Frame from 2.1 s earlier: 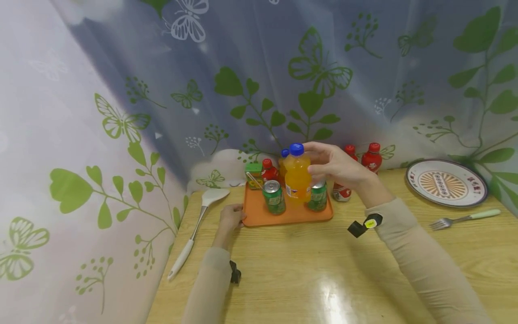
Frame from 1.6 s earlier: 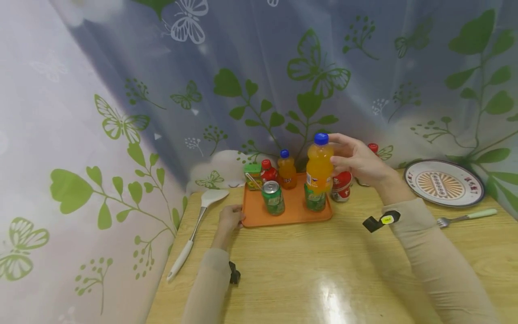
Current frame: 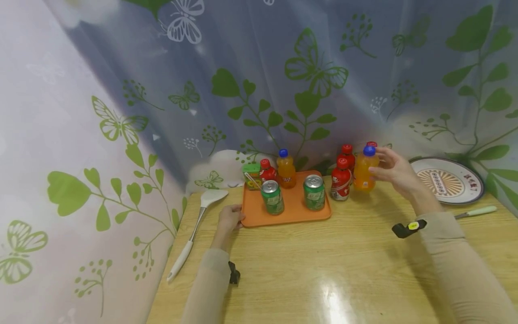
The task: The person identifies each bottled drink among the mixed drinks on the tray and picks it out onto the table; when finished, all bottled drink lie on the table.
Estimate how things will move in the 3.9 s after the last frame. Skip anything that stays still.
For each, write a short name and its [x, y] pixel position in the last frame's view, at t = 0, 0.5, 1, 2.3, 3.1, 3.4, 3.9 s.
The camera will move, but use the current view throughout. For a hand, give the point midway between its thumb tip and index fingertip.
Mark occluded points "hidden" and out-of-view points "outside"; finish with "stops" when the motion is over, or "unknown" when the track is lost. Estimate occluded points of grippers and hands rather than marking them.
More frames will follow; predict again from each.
right hand: [364, 160] [361, 165] [361, 168] [342, 153] [290, 156] [286, 158] [283, 159]

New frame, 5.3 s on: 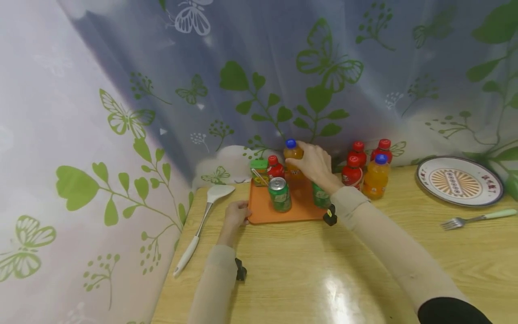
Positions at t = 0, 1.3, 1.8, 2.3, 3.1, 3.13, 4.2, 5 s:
orange soda bottle with blue cap: [293, 158] [294, 154] [296, 157] [303, 160] [342, 159] [344, 159] [406, 169] [407, 174]
right hand: [290, 151] [291, 143] [294, 143] [304, 144] [342, 144] [345, 144] [403, 157] [400, 161]

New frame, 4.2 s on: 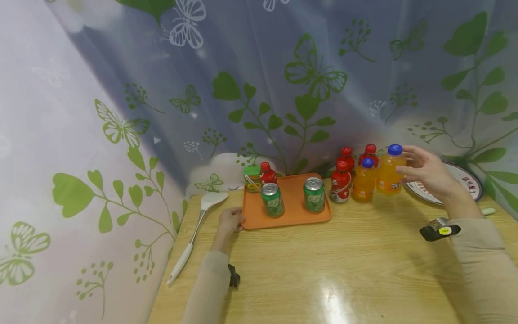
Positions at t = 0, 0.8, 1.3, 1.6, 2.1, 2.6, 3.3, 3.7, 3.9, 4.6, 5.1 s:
right hand: [388, 160] [386, 164] [389, 165] [390, 164] [349, 157] [290, 168] [272, 169] [267, 171] [266, 173] [267, 175] [267, 164]

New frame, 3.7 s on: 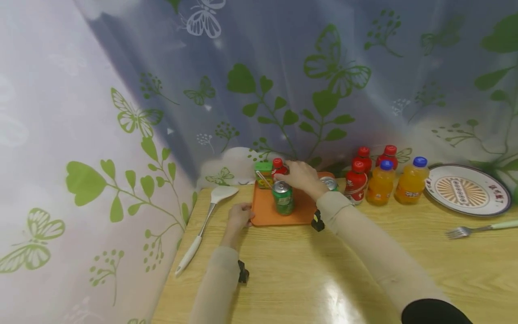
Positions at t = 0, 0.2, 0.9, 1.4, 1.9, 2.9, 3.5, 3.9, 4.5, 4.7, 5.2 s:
red and white drink bottle: [279, 171] [280, 171] [280, 171] [283, 167] [285, 158] [289, 155] [298, 164] [312, 166] [349, 170] [361, 175] [379, 191]
right hand: [279, 168] [277, 170] [278, 172] [279, 161] [280, 150] [288, 144] [302, 149] [314, 151] [350, 153] [362, 158] [376, 176]

